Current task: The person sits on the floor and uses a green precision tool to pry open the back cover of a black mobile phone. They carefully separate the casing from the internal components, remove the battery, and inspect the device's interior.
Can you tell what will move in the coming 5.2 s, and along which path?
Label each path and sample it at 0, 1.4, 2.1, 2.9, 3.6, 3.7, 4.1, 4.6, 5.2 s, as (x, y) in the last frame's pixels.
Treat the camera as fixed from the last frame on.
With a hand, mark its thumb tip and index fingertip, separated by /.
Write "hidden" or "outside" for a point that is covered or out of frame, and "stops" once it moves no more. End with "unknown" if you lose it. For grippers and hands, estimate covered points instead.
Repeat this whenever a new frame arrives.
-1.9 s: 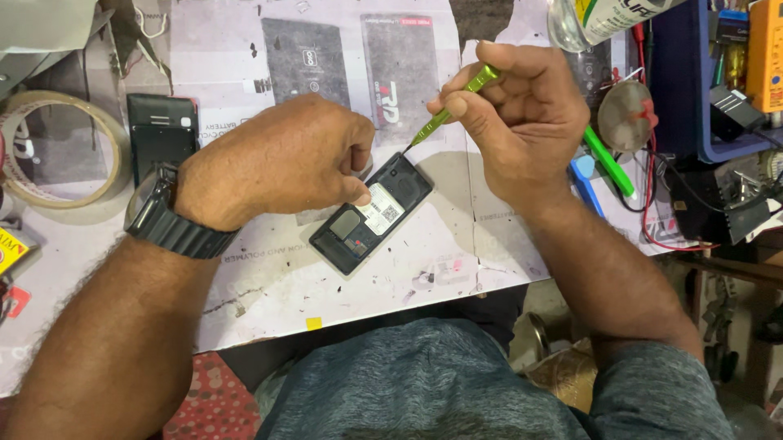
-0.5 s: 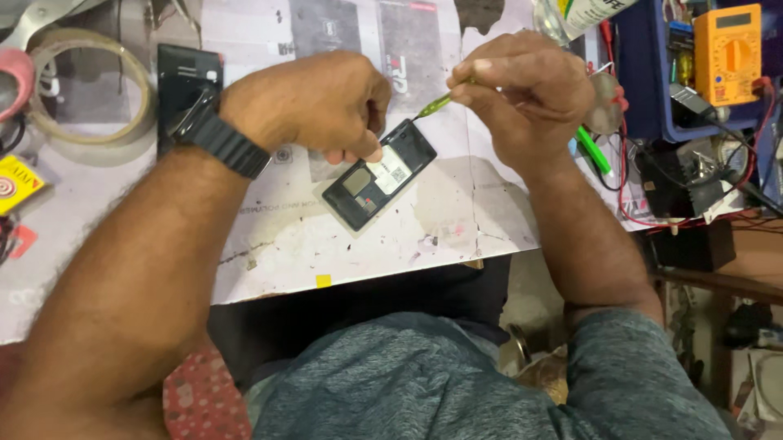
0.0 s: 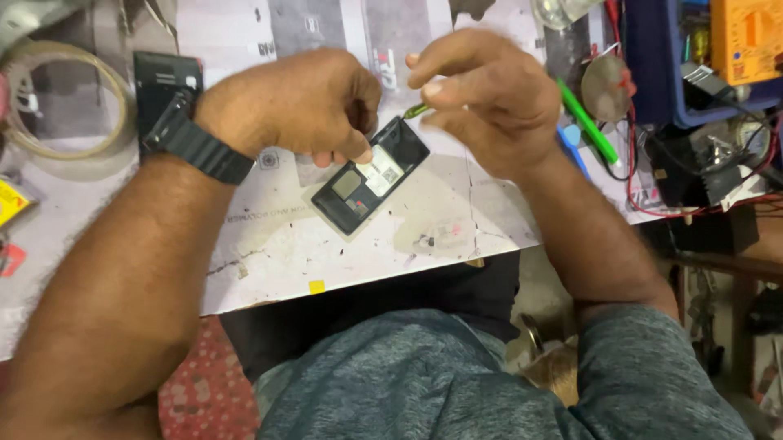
green precision screwdriver: (420, 109) (430, 109) (444, 99) (437, 109) (437, 110) (446, 100) (434, 115) (435, 113) (441, 106)
left hand: (360, 156)/(359, 139) (364, 160)/(359, 142) (367, 163)/(360, 150) (370, 167)/(361, 152) (376, 167)/(363, 152) stops
right hand: (425, 127)/(437, 98) (427, 103)/(438, 72) (434, 110)/(450, 77) (438, 106)/(454, 86) (441, 107)/(451, 82) (442, 103)/(450, 75) (440, 111)/(450, 86) (439, 115)/(449, 89) (434, 122)/(439, 87)

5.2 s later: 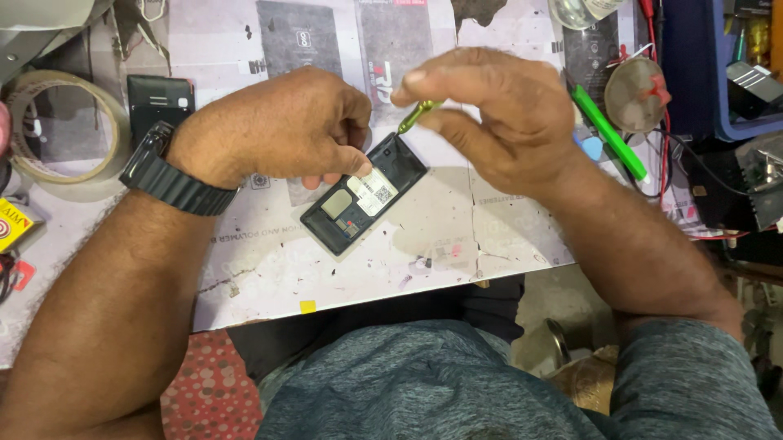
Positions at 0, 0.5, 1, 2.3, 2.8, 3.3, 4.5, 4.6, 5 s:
green precision screwdriver: (418, 112) (415, 124) (419, 120) (420, 110) (415, 111) (412, 111) (411, 19) (395, 18) (388, 2)
black phone with white label: (363, 194) (365, 195) (366, 193) (358, 196) (356, 196) (354, 197) (299, 193) stops
left hand: (364, 171)/(352, 156) (364, 170)/(354, 157) (364, 169)/(353, 156) (357, 170)/(344, 157) (358, 168)/(342, 155) (357, 167)/(343, 154) (335, 80)/(339, 52) (325, 74)/(329, 51) (101, 44)/(65, 20)
right hand: (414, 129)/(412, 92) (423, 133)/(421, 109) (424, 133)/(425, 101) (417, 118)/(418, 86) (411, 121)/(413, 85) (415, 115)/(418, 78) (427, 18)/outside (419, 2)/outside outside

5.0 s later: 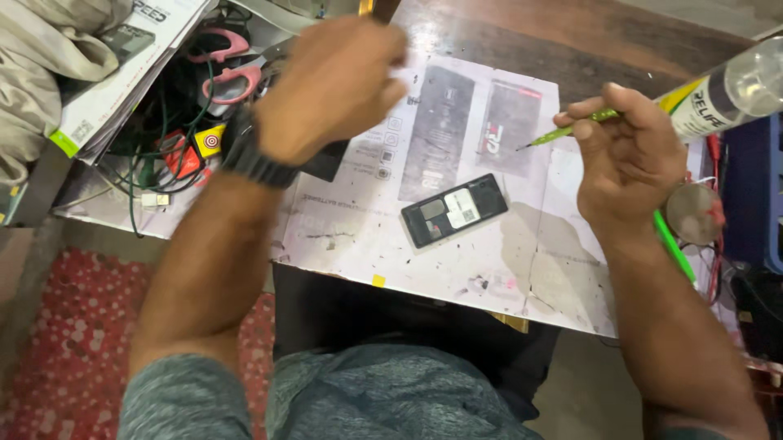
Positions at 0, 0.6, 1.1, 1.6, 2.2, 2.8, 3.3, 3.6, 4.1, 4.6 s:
green precision screwdriver: (568, 130) (559, 124) (562, 123) (562, 130) (561, 140) (572, 138) (570, 134) (575, 131) (571, 127) (560, 145)
black phone back cover: (325, 156) (333, 109) (348, 126) (350, 133) (363, 139) (365, 133) stops
left hand: (398, 90)/(390, 74) (343, 163)/(331, 150) (344, 156)/(356, 113) (345, 147)/(362, 106) (374, 138)/(393, 109) (504, 168)/(497, 162) (500, 172)/(496, 167) (431, 146)/(423, 146) (368, 187)/(340, 135) (358, 182)/(334, 147)
right hand: (581, 123)/(610, 92) (567, 114)/(594, 89) (568, 112)/(597, 83) (564, 118)/(591, 88) (568, 131)/(600, 101) (590, 133)/(623, 101) (583, 126)/(614, 101) (591, 119)/(622, 93) (590, 110)/(616, 104) (570, 131)/(599, 119)

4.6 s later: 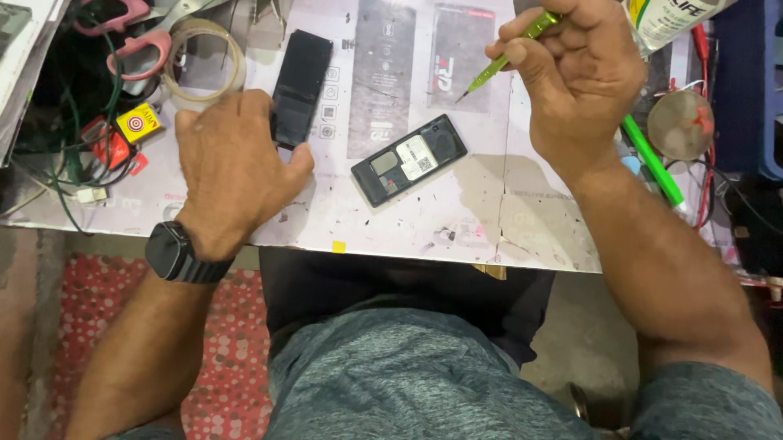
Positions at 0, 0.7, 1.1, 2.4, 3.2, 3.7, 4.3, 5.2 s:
green precision screwdriver: (505, 57) (522, 86) (543, 64) hidden (554, 132) (501, 94) (482, 104) (464, 107)
black phone with white label: (409, 160) (434, 161) (437, 160) (403, 143) (443, 153) stops
black phone back cover: (300, 90) (326, 80) stops
left hand: (306, 149)/(270, 115) (423, 188)/(418, 135) (438, 184)/(433, 136) (391, 184)/(383, 129) (414, 195)/(411, 147) (418, 198)/(416, 144) (418, 207)/(414, 149) (420, 206)/(416, 149)
right hand: (513, 38)/(543, 15) (528, 69)/(560, 31) (559, 45)/(587, 24) (600, 136)/(638, 77) (536, 140)/(542, 123) (502, 85)/(537, 55) (488, 98)/(523, 71) (465, 123)/(473, 74)

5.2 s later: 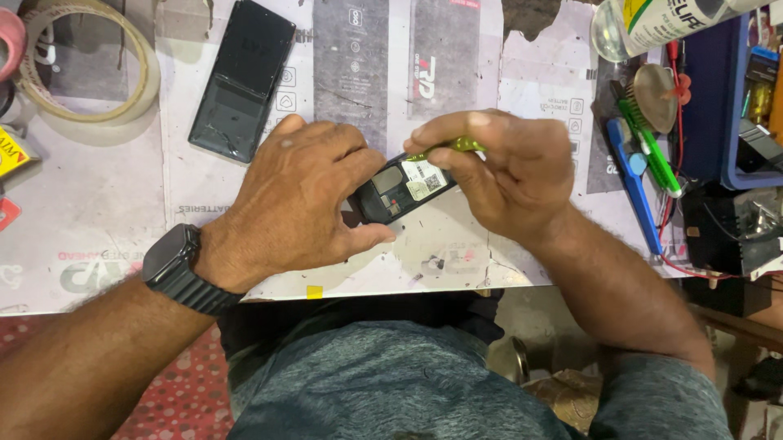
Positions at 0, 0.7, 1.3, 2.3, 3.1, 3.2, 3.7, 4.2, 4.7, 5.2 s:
green precision screwdriver: (445, 147) (442, 149) hidden hidden hidden (428, 174) (431, 174) (433, 175) (428, 170) (440, 177)
right hand: (442, 158)/(461, 113) (440, 166)/(465, 129) (413, 208)/(415, 170) (415, 166)/(444, 135) (420, 170)/(431, 143) (426, 163)/(439, 142) (430, 179)/(443, 158) (438, 173)/(447, 149) (441, 156)/(444, 137) (442, 177)/(445, 158)

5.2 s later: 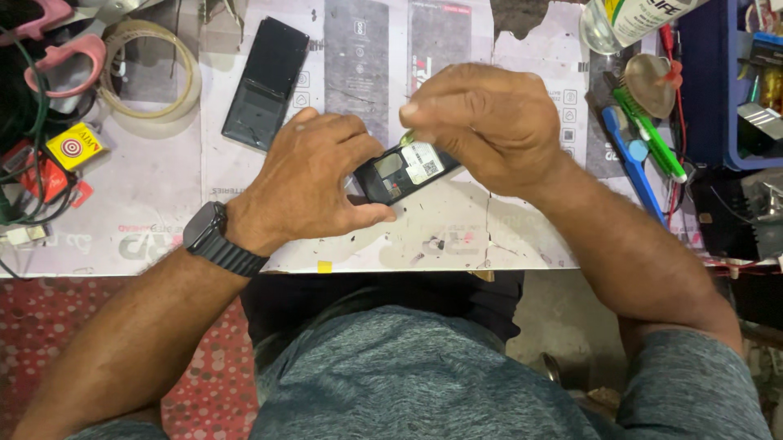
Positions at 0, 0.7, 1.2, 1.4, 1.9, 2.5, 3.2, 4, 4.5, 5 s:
green precision screwdriver: (409, 136) (406, 136) hidden hidden hidden (405, 134) (413, 117) (434, 102) (435, 85) (418, 85)
left hand: (387, 222)/(377, 162) (387, 221)/(375, 159) (386, 216)/(376, 155) (384, 215)/(373, 151) (381, 214)/(375, 149) (382, 215)/(372, 155) (384, 216)/(373, 155) (386, 194)/(372, 152) (388, 148)/(377, 153) (381, 149)/(377, 143)
right hand: (414, 140)/(407, 114) (408, 142)/(409, 111) (407, 142)/(402, 123) (407, 142)/(399, 119) (404, 149)/(397, 118) (412, 136)/(396, 109) (416, 125)/(403, 89) (439, 102)/(437, 59) (428, 64)/(411, 26) (410, 66)/(390, 27)

